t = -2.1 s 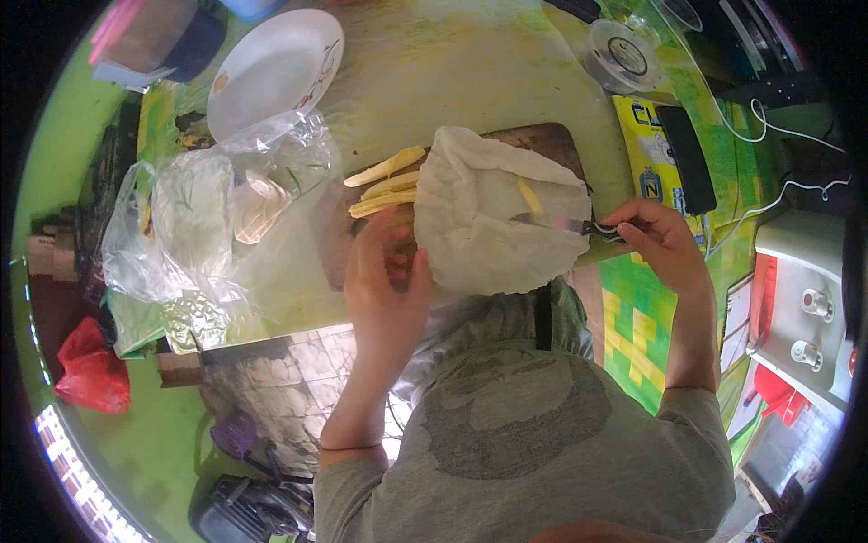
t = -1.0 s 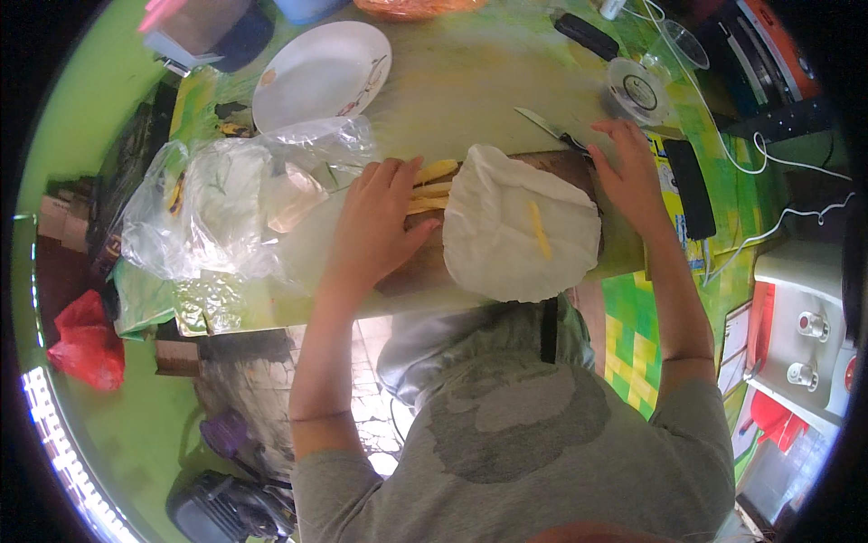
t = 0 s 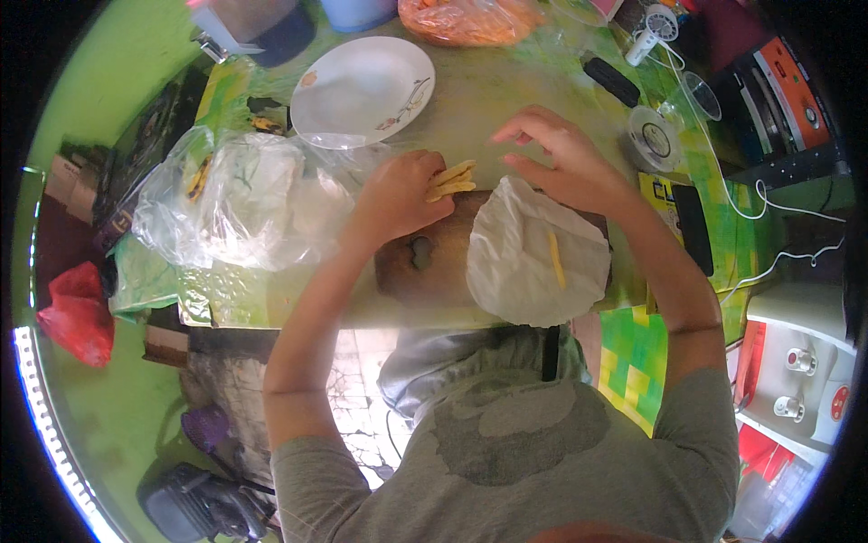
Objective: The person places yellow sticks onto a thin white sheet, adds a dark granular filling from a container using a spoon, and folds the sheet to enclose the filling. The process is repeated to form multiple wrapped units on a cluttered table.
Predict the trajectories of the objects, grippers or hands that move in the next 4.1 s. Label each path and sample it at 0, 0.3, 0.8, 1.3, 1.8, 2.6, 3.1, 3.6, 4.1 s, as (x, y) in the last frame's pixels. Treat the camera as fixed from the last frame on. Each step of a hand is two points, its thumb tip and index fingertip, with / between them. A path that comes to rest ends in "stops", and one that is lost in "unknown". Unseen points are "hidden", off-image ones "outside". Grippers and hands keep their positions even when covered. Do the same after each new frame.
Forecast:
thin white wrapper sheet: (536, 254) (536, 254) (536, 254) (536, 254) (537, 254) (510, 228) stops
yellow stick: (556, 258) (556, 258) (556, 258) (556, 258) (556, 258) (535, 224) (540, 222) (521, 250) (517, 258)
bunch of yellow sticks: (449, 181) (444, 173) (379, 88) (396, 105) stops
left hand: (445, 200)/(437, 176) (443, 194)/(435, 184) (391, 103)/(369, 105) (394, 113)/(382, 85) (502, 201)/(490, 179) (446, 188)/(443, 152) stops
right hand: (510, 160)/(502, 140) (534, 172)/(526, 150) (550, 188)/(542, 164) (587, 219)/(582, 193) (588, 234)/(594, 216) (535, 239)/(551, 217) (552, 239)/(557, 228) (538, 262)/(536, 247) (543, 266)/(541, 253)

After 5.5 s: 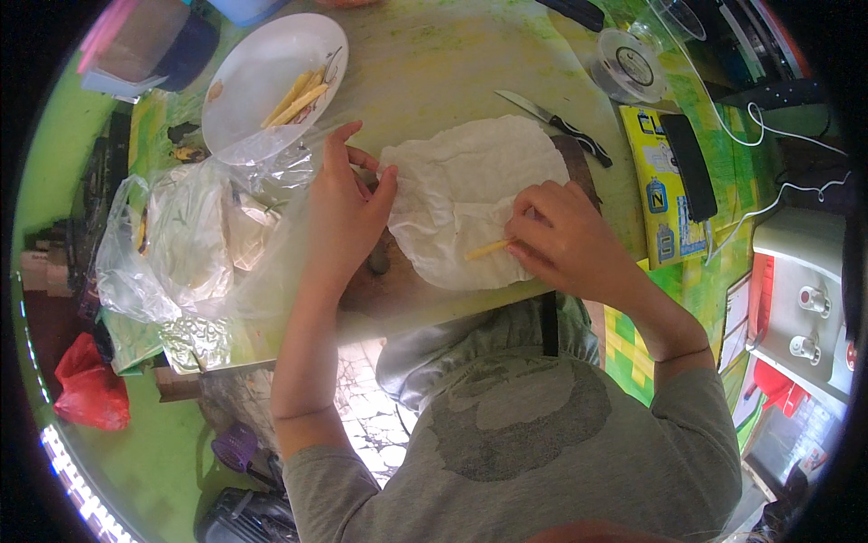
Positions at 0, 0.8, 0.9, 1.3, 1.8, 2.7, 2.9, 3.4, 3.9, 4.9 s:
yellow stick: (492, 248) (495, 244) (494, 244) (487, 234) (497, 230) stops
clear tub of dark sprinkles: (627, 71) (627, 71) (627, 71) (627, 71) (627, 71) (577, 103) (505, 151) (502, 187) (493, 175) (500, 218)
clear round lid with black label: (632, 65) (632, 65) (632, 65) (632, 65) (632, 65) (589, 95) (517, 146) (517, 181) (508, 171) (513, 211)
left hand: (389, 172)/(361, 126) (390, 178)/(363, 132) (390, 177)/(362, 131) (391, 171)/(363, 128) (384, 171)/(360, 125) (483, 203)/(447, 84) (532, 221)/(479, 84) (510, 238)/(479, 111) (500, 234)/(465, 107) (466, 255)/(475, 187)
right hand: (519, 255)/(520, 237) (505, 256)/(517, 227) (505, 255)/(517, 227) (505, 236)/(516, 215) (573, 175)/(583, 145) (560, 151)/(586, 31) (494, 201)/(515, 66) (481, 68)/(500, 82) (474, 45)/(487, 70) (382, 243)/(426, 194)

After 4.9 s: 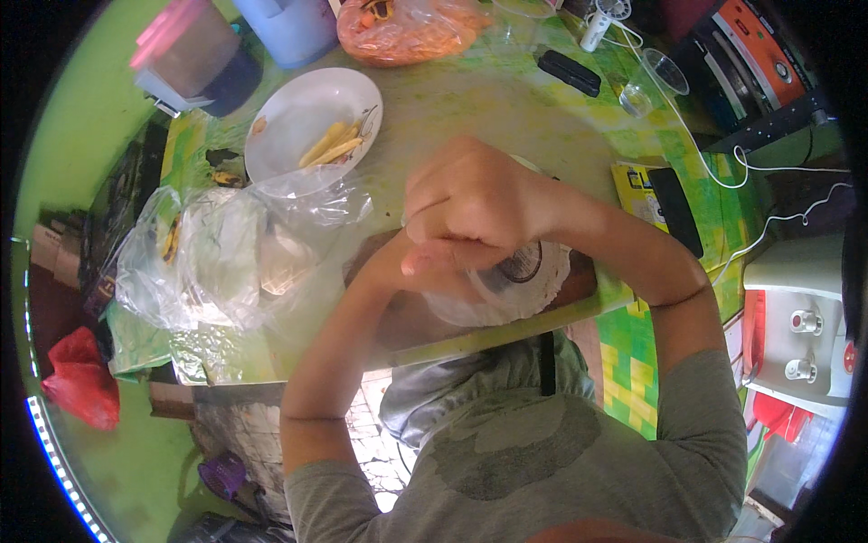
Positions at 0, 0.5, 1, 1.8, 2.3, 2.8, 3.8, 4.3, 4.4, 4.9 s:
clear tub of dark sprinkles: (505, 266) (486, 228) (461, 181) (443, 154) (465, 182) (467, 186) (467, 179) (469, 180) (467, 178) (441, 159)
clear round lid with black label: (515, 255) (529, 261) (471, 175) (534, 125) (563, 104) stops
small white plastic spoon: hidden hidden hidden (456, 144) (475, 180) (470, 182) (495, 206) (495, 197) (495, 194) (513, 237)
left hand: (474, 297)/(484, 238) (479, 305)/(489, 233) (483, 224)/(426, 138) (473, 201)/(400, 118) (485, 231)/(443, 132) (489, 242)/(448, 136) (493, 218)/(442, 134) (491, 220)/(441, 135) (489, 220)/(439, 135) (470, 197)/(406, 125)
right hand: (411, 270)/(447, 237) (416, 283)/(448, 243) (442, 78)/(462, 111) (551, 75)/(558, 72) (512, 177)/(495, 164) (517, 186)/(511, 174) (509, 200)/(504, 203) (517, 188)/(511, 197) (518, 184)/(513, 195) (533, 225)/(530, 234)

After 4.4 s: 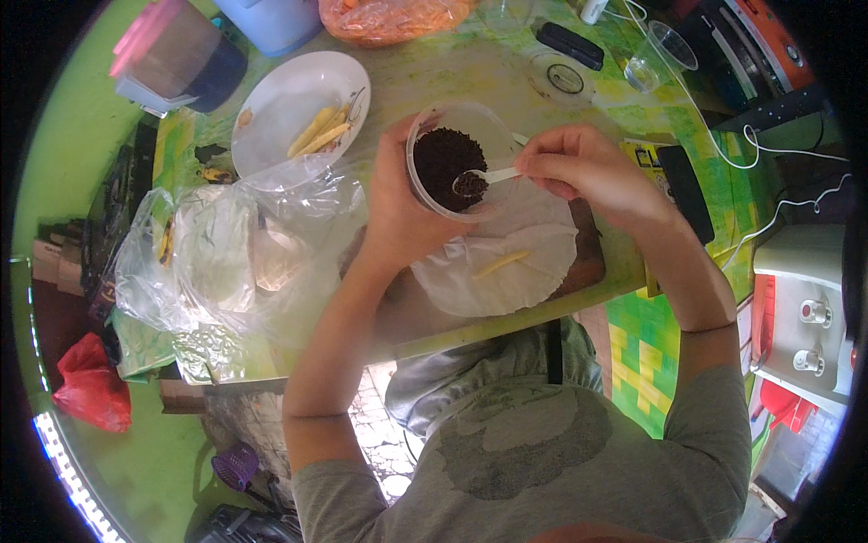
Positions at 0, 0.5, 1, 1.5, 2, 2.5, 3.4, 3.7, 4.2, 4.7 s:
clear tub of dark sprinkles: (461, 162) (433, 141) (433, 140) (435, 142) stops
small white plastic spoon: (494, 176) (514, 222) (510, 254) (514, 255) (518, 254) (524, 256) (522, 251) (533, 248) stops
left hand: (489, 205)/(430, 116) (467, 180)/(394, 107) (470, 181)/(392, 109) (469, 185)/(392, 110) (469, 185)/(398, 112) stops
right hand: (517, 166)/(512, 177) (535, 209)/(533, 219) (526, 248)/(526, 249) (530, 249)/(530, 250) (533, 249)/(537, 253) (541, 250)/(541, 251) (539, 248)/(540, 249) (549, 243)/(551, 244) (550, 244)/(554, 246) (555, 249)/(559, 251)

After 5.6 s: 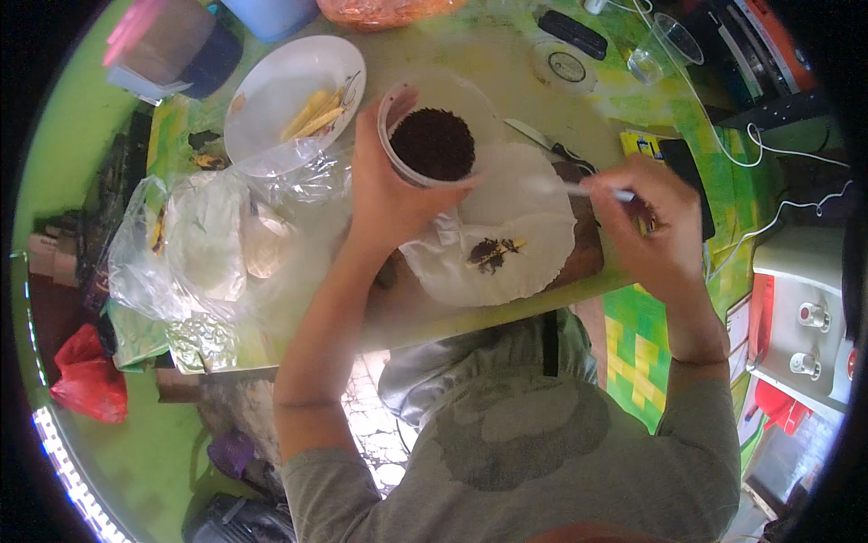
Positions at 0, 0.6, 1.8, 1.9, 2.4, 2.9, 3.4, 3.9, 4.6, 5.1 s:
black-handled knife: (555, 148) (555, 148) (555, 148) (555, 148) (555, 148) (555, 148) (555, 148) (552, 149) (577, 153) (412, 101)
clear tub of dark sprinkles: (438, 133) (461, 146) (431, 125) (431, 125) (433, 131) (443, 125) (469, 67) (477, 56) stops
clear round lid with black label: (566, 67) (566, 67) (521, 25) (470, 54) (431, 116) (442, 118) (470, 57) (479, 49) stops
small white plastic spoon: (575, 189) (455, 155) (431, 136) (431, 136) hidden hidden hidden hidden hidden hidden
left hand: (474, 182)/(402, 91) (482, 207)/(426, 98) (384, 121)/(389, 135) (374, 119)/(390, 136) (394, 125)/(390, 129) (406, 127)/(396, 122) (369, 121)/(345, 115) (297, 148)/(299, 128) (316, 139)/(312, 132) (317, 144)/(311, 137)
right hand: (592, 199)/(590, 190) (576, 81)/(566, 47) (551, 37)/(561, 32) (510, 69)/(516, 57) (486, 151)/(474, 123) (455, 98)/(476, 110) (495, 44)/(514, 50) (595, 172)/(597, 156) (605, 171)/(607, 160) (520, 117)/(511, 100)

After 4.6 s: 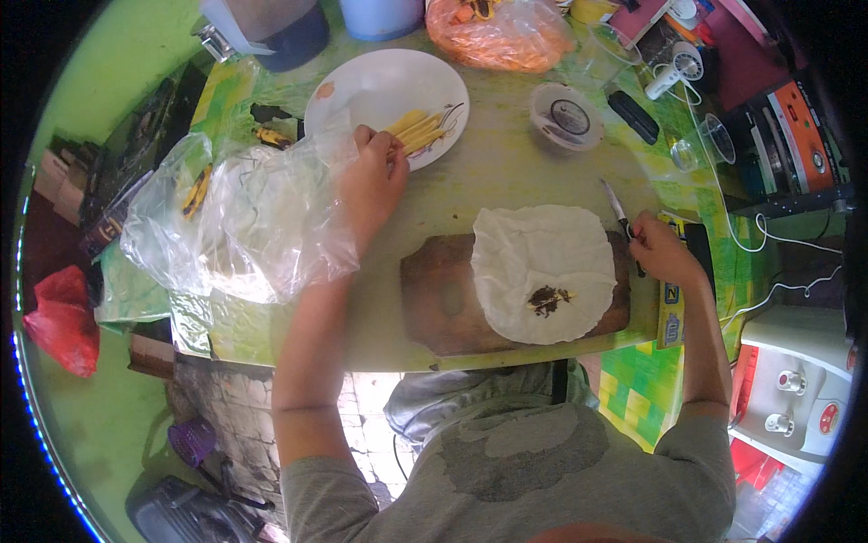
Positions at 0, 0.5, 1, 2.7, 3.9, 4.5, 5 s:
black-handled knife: (624, 225) (560, 166) (455, 154) (517, 135) (514, 151) stops
yellow stick: hidden hidden hidden (414, 157) (548, 285) (545, 288) (541, 293)
left hand: (399, 153)/(396, 145) (400, 159)/(393, 150) (404, 158)/(394, 154) (408, 173)/(398, 163) (531, 290)/(537, 280) (533, 308)/(539, 286) (518, 309)/(528, 287)
right hand: (634, 242)/(637, 232) (601, 192)/(596, 176) (489, 170)/(482, 146) (536, 168)/(528, 134) (656, 278)/(668, 242) (589, 314)/(590, 283) (564, 308)/(563, 286)

